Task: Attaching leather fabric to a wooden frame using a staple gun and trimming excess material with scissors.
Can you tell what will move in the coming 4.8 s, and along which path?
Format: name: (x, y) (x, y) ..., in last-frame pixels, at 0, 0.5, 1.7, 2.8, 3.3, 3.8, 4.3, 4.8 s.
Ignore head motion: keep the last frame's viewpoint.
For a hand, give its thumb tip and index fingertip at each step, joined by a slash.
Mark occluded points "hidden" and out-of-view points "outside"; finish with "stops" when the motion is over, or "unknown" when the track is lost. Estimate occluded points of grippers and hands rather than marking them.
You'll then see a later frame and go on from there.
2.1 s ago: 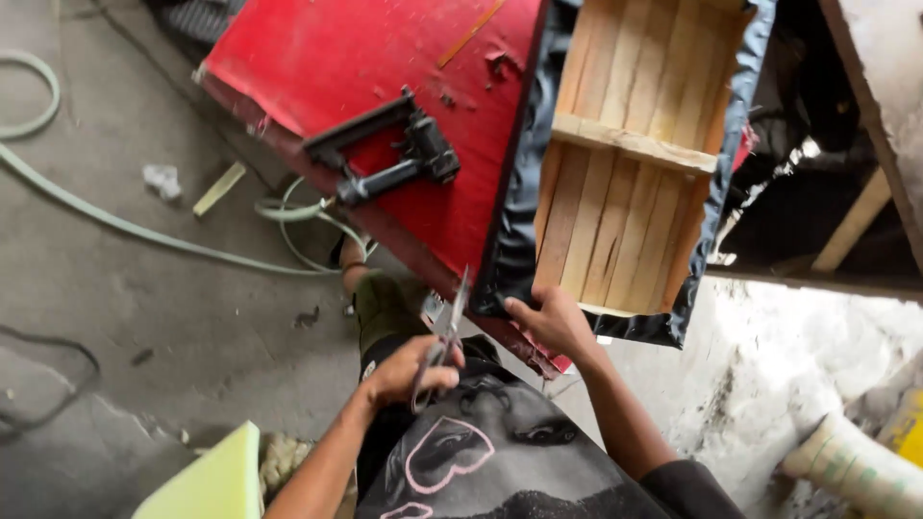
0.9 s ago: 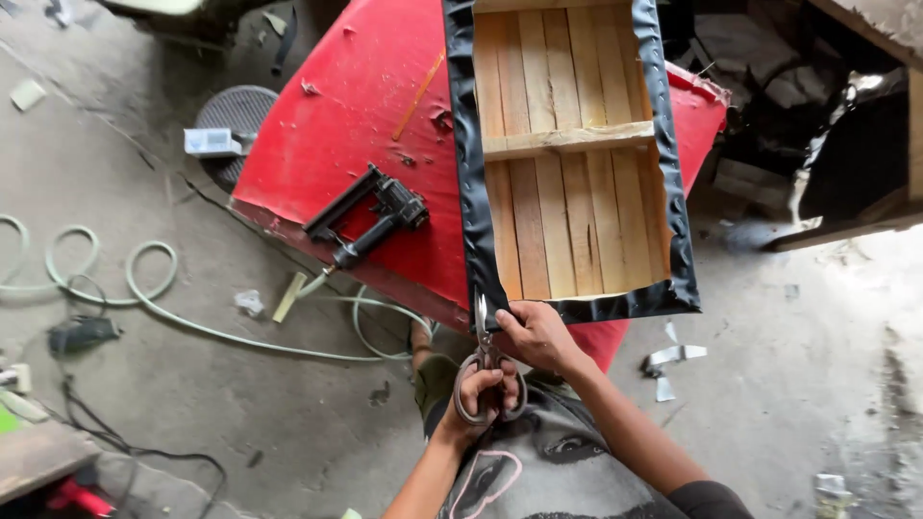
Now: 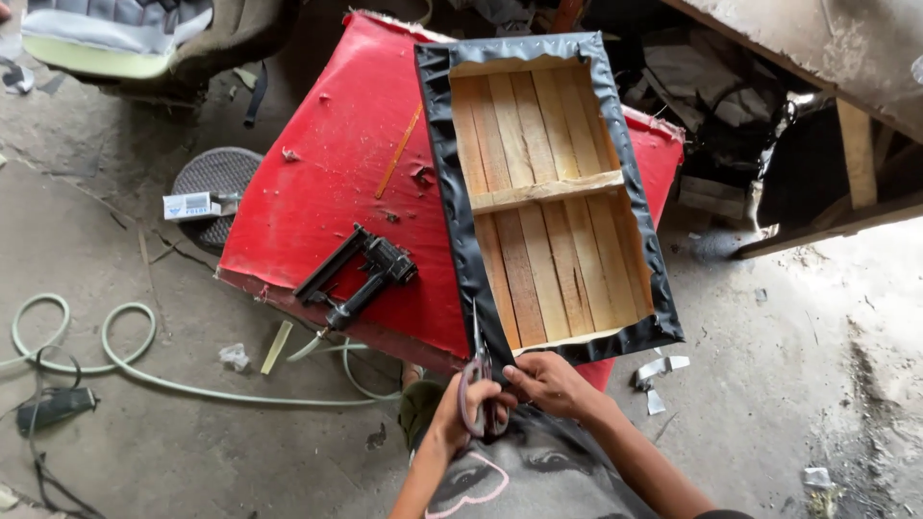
wooden frame with black leather cover: (547, 192) (543, 188) (545, 189) (537, 187) (533, 180) (531, 176) (530, 169) (526, 163)
large metal scissors: (480, 369) (469, 333) (459, 294) (454, 270) (452, 243) (440, 200) (429, 157) (428, 126)
long black leather strip: hidden (493, 317) (487, 266) (490, 245) (493, 233) (485, 230) (482, 218) (485, 204)
left hand: (500, 388)/(509, 392) (488, 341)/(495, 350) (468, 308)/(483, 304) (470, 288)/(477, 285) (468, 258)/(478, 255) (459, 215)/(468, 212) (447, 174)/(455, 174) (445, 140)/(441, 135)
right hand: (503, 369)/(523, 392) (510, 373)/(543, 386) (469, 255)/(477, 254) (476, 244)/(476, 264) (484, 239)/(483, 260) (478, 244)/(477, 268) (484, 246)/(482, 272) (495, 253)/(493, 280)

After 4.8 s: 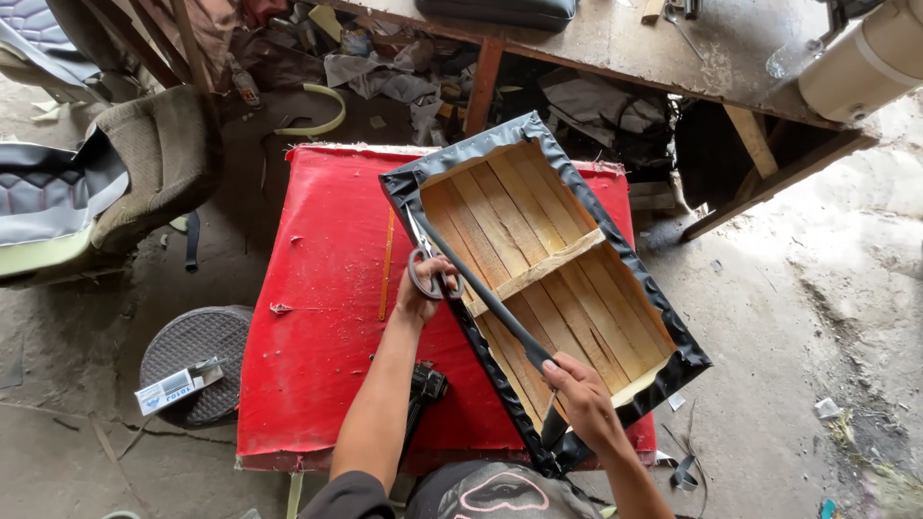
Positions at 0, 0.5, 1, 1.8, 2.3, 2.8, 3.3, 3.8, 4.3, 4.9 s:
wooden frame with black leather cover: (541, 270) (541, 269) (541, 270) (539, 272) (543, 274) (548, 275) (545, 269) (543, 271) (550, 271) (569, 274)
large metal scissors: (425, 254) (413, 229) (394, 281) (440, 314) (426, 318) (448, 314) (490, 477) (527, 473) (534, 453) (547, 452)
left hand: (447, 262)/(439, 256) (434, 239)/(433, 237) (389, 311)/(387, 291) (416, 293)/(436, 299) (401, 305)/(425, 305) (424, 336)/(439, 312) (460, 504)/(472, 470) (500, 498)/(507, 477) (530, 467)/(525, 462) (545, 469)/(551, 450)
right hand: (548, 365)/(556, 392) (574, 369)/(575, 396) (587, 352)/(599, 342) (576, 420)/(581, 408) (583, 431)/(590, 416) (568, 423)/(582, 397) (572, 443)/(549, 425) (563, 441)/(546, 443) (571, 452)/(560, 449) (594, 458)/(587, 453)

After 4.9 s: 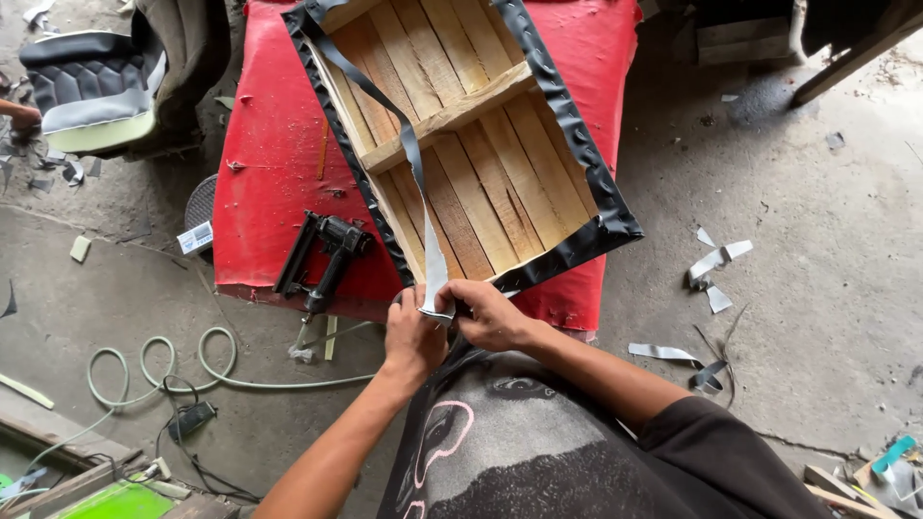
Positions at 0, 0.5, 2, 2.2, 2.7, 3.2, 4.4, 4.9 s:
wooden frame with black leather cover: (450, 118) (446, 119) (467, 123) (501, 109) (511, 105) (480, 96) (501, 109) (501, 108)
large metal scissors: (437, 311) hidden (401, 310) (366, 258) (260, 177) (294, 190) stops
long black leather strip: (412, 151) (371, 187) (435, 135) stops
left hand: (435, 327)/(437, 310) (465, 308)/(465, 303) (422, 320)/(402, 307) (385, 273)/(366, 259) (281, 183)/(255, 190) (346, 276)/(320, 244) (318, 309)/(320, 308) (330, 310)/(344, 304)
right hand: (454, 318)/(437, 310) (448, 334)/(423, 328) (586, 216)/(593, 226) (581, 244)/(583, 252) (460, 264)/(499, 274) (430, 243)/(473, 256) (452, 261)/(500, 270) (451, 262)/(503, 273)

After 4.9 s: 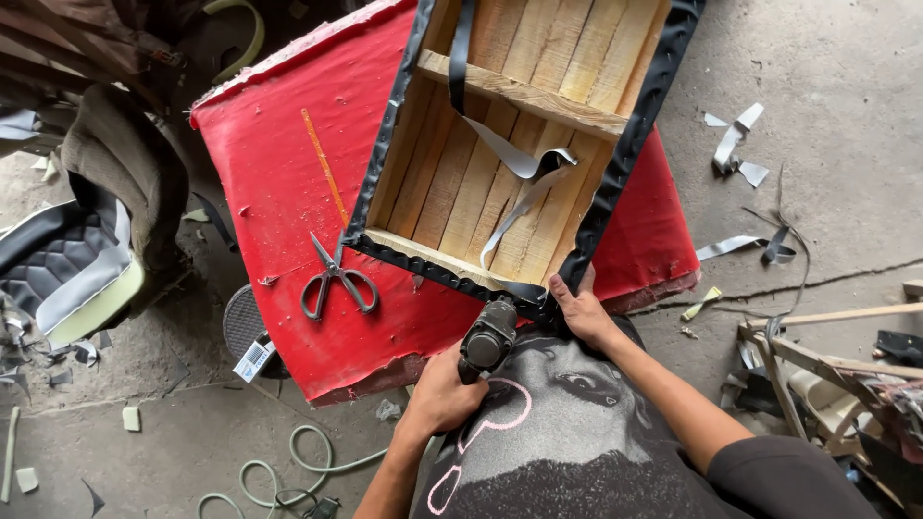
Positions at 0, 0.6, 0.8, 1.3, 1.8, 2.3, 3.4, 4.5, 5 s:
wooden frame with black leather cover: (522, 98) (516, 96) (519, 100) (563, 92) (609, 112) (595, 115) (599, 107) stops
large metal scissors: (336, 275) (336, 275) (336, 275) (335, 270) (336, 298) (435, 358) (460, 322) (496, 306) (572, 264)
black pneumatic staple gun: (487, 343) (398, 349) (421, 347) stops
long black leather strip: (508, 150) (508, 150) (508, 150) (508, 150) (508, 150) (508, 150) (508, 150) (569, 162) (584, 158)
left hand: (474, 384)/(480, 371) (417, 370)/(391, 337) (453, 367)/(418, 335) (356, 293)/(320, 287) (353, 325)/(337, 318) (428, 389)/(413, 358) (435, 332)/(436, 320) (481, 330)/(478, 309) (547, 286)/(549, 268)
right hand: (552, 275)/(593, 258) (622, 177)/(682, 128) (603, 129)/(633, 78) (633, 149)/(658, 139) (658, 198)/(683, 190) (493, 307)/(485, 278) (501, 301)/(500, 306) (518, 309)/(523, 320) (527, 347)/(539, 356)

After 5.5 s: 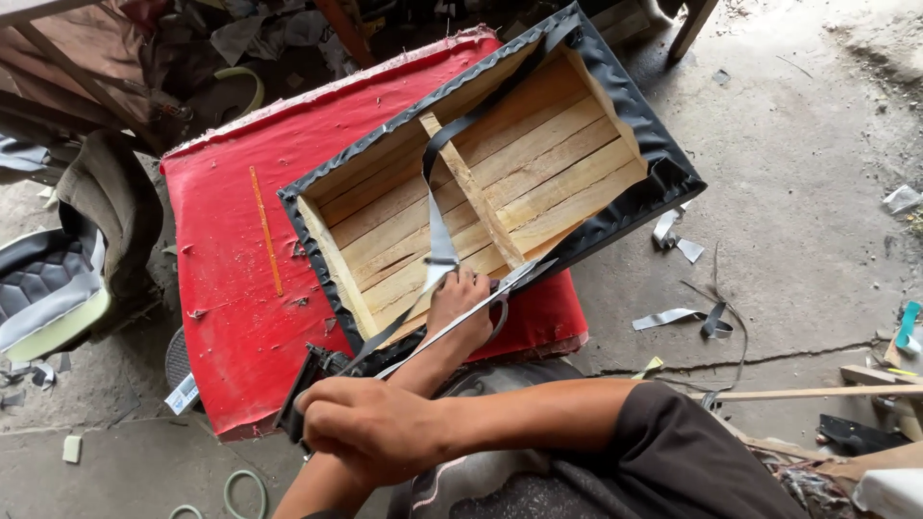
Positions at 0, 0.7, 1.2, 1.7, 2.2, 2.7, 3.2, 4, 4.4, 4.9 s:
wooden frame with black leather cover: (482, 193) (474, 189) (474, 189) (474, 189) (473, 189) (464, 192) (426, 215) (420, 229) (424, 222) (424, 222)
large metal scissors: (500, 290) (581, 245) (591, 238) (627, 216) (392, 364) (304, 323) (379, 419) (463, 448) (453, 427) (419, 442)
long black leather strip: (440, 245) hidden hidden (385, 250) (457, 199) (457, 199) (457, 199) (476, 204) stops
left hand: (476, 308)/(481, 292) (561, 258)/(558, 242) (578, 240)/(571, 232) (620, 222)/(599, 224) (420, 375)/(409, 375) (338, 321)/(325, 323) (402, 434)/(390, 435) (480, 473)/(496, 445) (479, 447)/(488, 427) (428, 474)/(416, 450)

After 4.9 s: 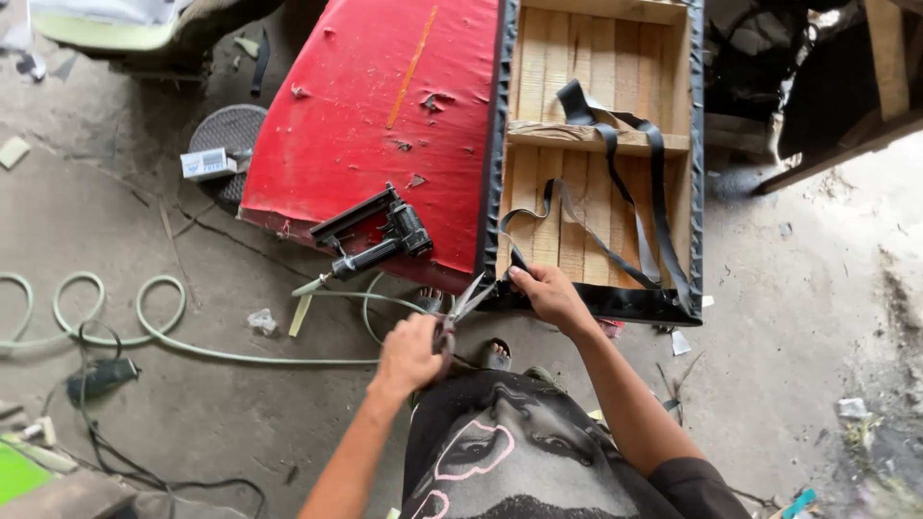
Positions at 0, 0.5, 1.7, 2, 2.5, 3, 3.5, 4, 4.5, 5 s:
wooden frame with black leather cover: (597, 141) (597, 141) (656, 141) (667, 145) (667, 145) (597, 142) (593, 143) (588, 141) (604, 137) (624, 142)
large metal scissors: (450, 321) (460, 276) (578, 299) (589, 298) (615, 310) (472, 348) (452, 356) (496, 360) (512, 344) (529, 330)
long black leather strip: (613, 166) (604, 172) (596, 203) (598, 203) (599, 203) (563, 205) (563, 205) (564, 199) (549, 192) (547, 198)
left hand: (444, 351)/(441, 328) (444, 266)/(451, 259) (541, 285)/(538, 288) (573, 289)/(565, 288) (595, 299)/(589, 301) (477, 372)/(470, 350) (454, 378)/(441, 356) (486, 393)/(474, 367) (488, 366)/(485, 344) (506, 352)/(510, 344)
right hand: (514, 273)/(514, 292) (490, 263)/(498, 282) (497, 279)/(507, 297) (493, 289)/(505, 307) (519, 320)/(528, 337) (691, 301)/(675, 324) (565, 323)/(577, 330) (554, 314)/(538, 298) (548, 311)/(536, 318) (519, 305)/(506, 305)

